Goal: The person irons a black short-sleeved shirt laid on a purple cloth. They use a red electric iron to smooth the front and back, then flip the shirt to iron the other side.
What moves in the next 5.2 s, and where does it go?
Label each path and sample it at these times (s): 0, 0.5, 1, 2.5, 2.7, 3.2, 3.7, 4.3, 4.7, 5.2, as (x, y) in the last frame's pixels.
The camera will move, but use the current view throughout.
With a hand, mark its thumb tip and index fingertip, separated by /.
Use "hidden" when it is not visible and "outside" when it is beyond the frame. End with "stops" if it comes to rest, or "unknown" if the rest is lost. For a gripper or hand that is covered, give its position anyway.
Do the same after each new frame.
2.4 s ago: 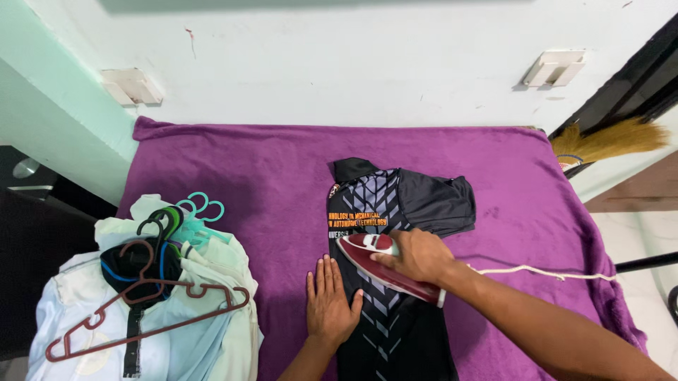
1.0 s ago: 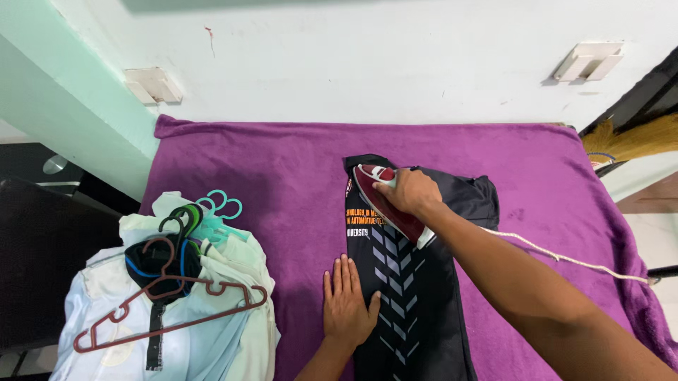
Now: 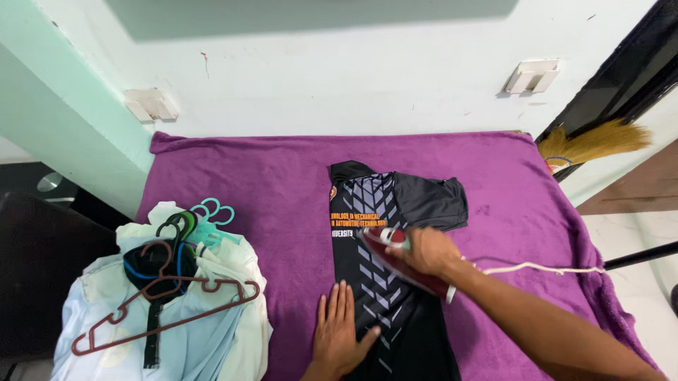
red electric iron: (409, 264) (427, 270) (416, 331) (406, 278) (407, 288) (423, 342) (442, 313) (391, 318) (432, 267) (426, 327)
left hand: (378, 327)/(344, 288) (376, 348)/(339, 298) outside/(343, 326) outside/(342, 327) outside/(343, 329) outside/(341, 328) outside/(342, 328) outside/(341, 327) outside/(343, 328) outside/(355, 339)
right hand: (386, 250)/(412, 243) (405, 250)/(430, 250) (392, 320)/(417, 304) (387, 253)/(414, 252) (388, 267)/(413, 263) (402, 325)/(428, 319) (422, 292)/(439, 285) (368, 304)/(394, 289) (412, 242)/(439, 244) (407, 311)/(430, 299)

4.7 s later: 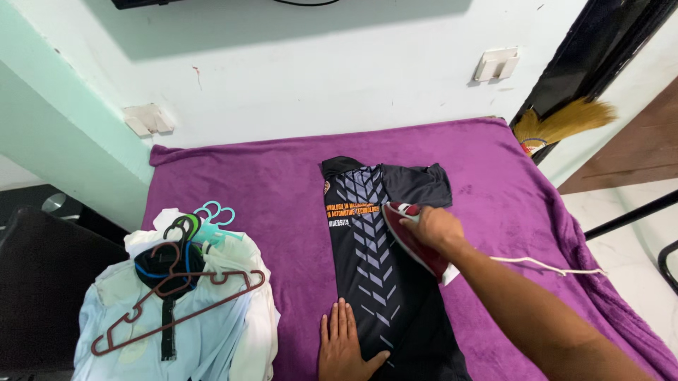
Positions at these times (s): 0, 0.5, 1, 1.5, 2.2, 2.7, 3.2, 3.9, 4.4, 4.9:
red electric iron: (420, 241) (417, 292) (442, 297) (426, 348) (461, 324) outside (465, 344) (451, 374) outside outside
left hand: (387, 354)/(343, 305) (397, 365)/(355, 313) outside/(353, 335) outside/(351, 340) outside/(356, 351) outside/(352, 356) outside/(351, 356) outside/(350, 356) outside/(360, 364) outside/(356, 365)
right hand: (399, 220)/(425, 221) (398, 278)/(420, 268) (423, 279)/(445, 276) (406, 335)/(430, 321) (443, 298)/(464, 294) (413, 377)/(435, 355) (442, 322)/(468, 316) (429, 361)/(456, 344) (417, 371)/(443, 355) (435, 363)/(462, 350)

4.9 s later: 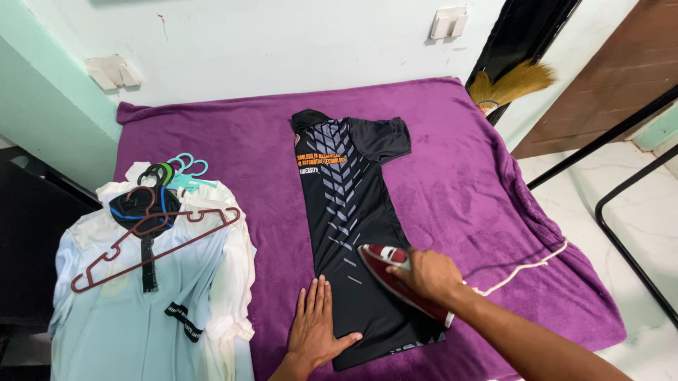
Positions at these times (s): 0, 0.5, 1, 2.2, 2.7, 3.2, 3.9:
red electric iron: (407, 283) (405, 264) (394, 222) (377, 227) (398, 190) (412, 181) (465, 163)
left hand: (362, 334)/(323, 281) (365, 284)/(337, 253) (370, 284)/(338, 252) (357, 263)/(338, 234) (357, 264)/(339, 238) (356, 264)/(338, 238) (363, 261)/(342, 230)
right hand: (389, 268)/(412, 260) (388, 248)/(410, 248) (377, 205)/(397, 206) (361, 216)/(381, 212) (384, 172)/(404, 175) (406, 166)/(417, 165) (478, 176)/(472, 164)

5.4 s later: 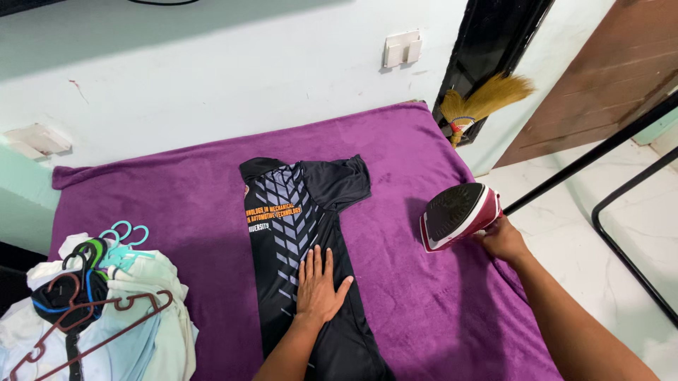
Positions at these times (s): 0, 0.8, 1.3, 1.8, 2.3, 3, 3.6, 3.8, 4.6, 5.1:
black short-sleeved shirt: (302, 265) (302, 265) (309, 252) (295, 256) (298, 250) (281, 255) (276, 263) (279, 258) (302, 249) (298, 244)
left hand: (351, 277)/(325, 248) (310, 254)/(286, 230) (302, 230)/(291, 215) (311, 214)/(290, 189) (287, 201)/(279, 190) (238, 209)/(234, 203) (205, 251)/(202, 248) (215, 244)/(210, 244) (251, 211)/(249, 217) (231, 213)/(229, 220)
right hand: (475, 238)/(478, 227) (375, 233)/(371, 235) (361, 189)/(368, 193) (304, 197)/(307, 195) (311, 183)/(314, 190) (244, 186)/(246, 180) (292, 208)/(292, 210) (276, 204)/(280, 205) (328, 180)/(319, 180) (309, 175)/(321, 152)

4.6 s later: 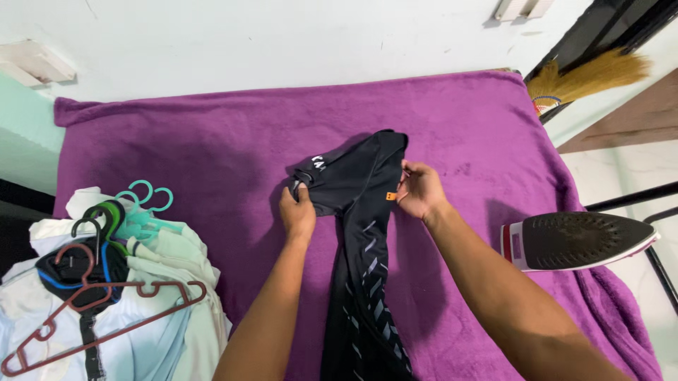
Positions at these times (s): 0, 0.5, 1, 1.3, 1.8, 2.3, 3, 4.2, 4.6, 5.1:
black short-sleeved shirt: (363, 243) (359, 237) (353, 235) (348, 221) (349, 231) (354, 237) (361, 260) (378, 271) (377, 276) (376, 283)
left hand: (303, 183)/(297, 188) (278, 182)/(273, 188) (267, 183)/(264, 187) (257, 170)/(260, 176) (274, 184)/(251, 183) (327, 229)/(305, 231) (339, 268)/(325, 275) (342, 303)/(337, 311) (323, 306)/(326, 313) (322, 320)/(318, 313)
right hand: (407, 162)/(396, 160) (387, 153)/(407, 124) (408, 147)/(412, 147) (413, 111)/(415, 111) (386, 179)/(399, 184) (380, 208)/(382, 211) (399, 240)/(399, 243) (412, 289)/(416, 283) (412, 303)/(416, 314) (414, 323)/(416, 321)

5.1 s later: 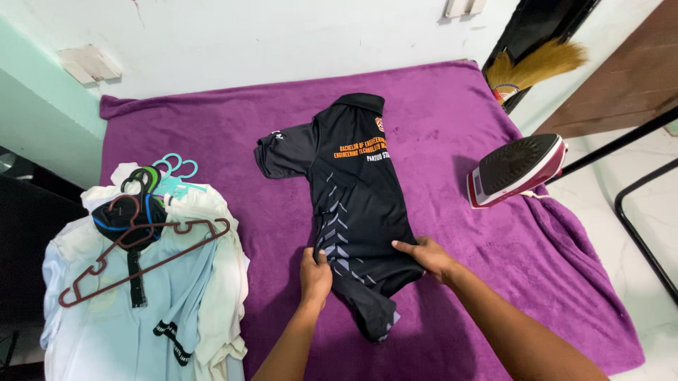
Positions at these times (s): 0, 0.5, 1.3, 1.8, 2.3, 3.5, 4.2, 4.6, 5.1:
black short-sleeved shirt: (360, 203) (364, 208) (364, 209) (368, 215) (372, 218) (371, 226) (370, 224) (369, 228) (369, 235)
left hand: (322, 247)/(318, 246) (328, 248)/(319, 243) (337, 275)/(328, 287) (341, 285)/(335, 293) (334, 319)/(324, 298) (352, 323)/(322, 302) (343, 350)/(346, 337) (345, 374)/(342, 367) (360, 329)/(339, 297)
right hand: (395, 244)/(398, 250) (401, 256)/(398, 253) (413, 278)/(417, 284) (423, 292)/(420, 285) (432, 317)/(437, 315) (436, 321)/(431, 311) (437, 330)/(447, 326) (437, 337)/(446, 329) (434, 303)/(447, 314)

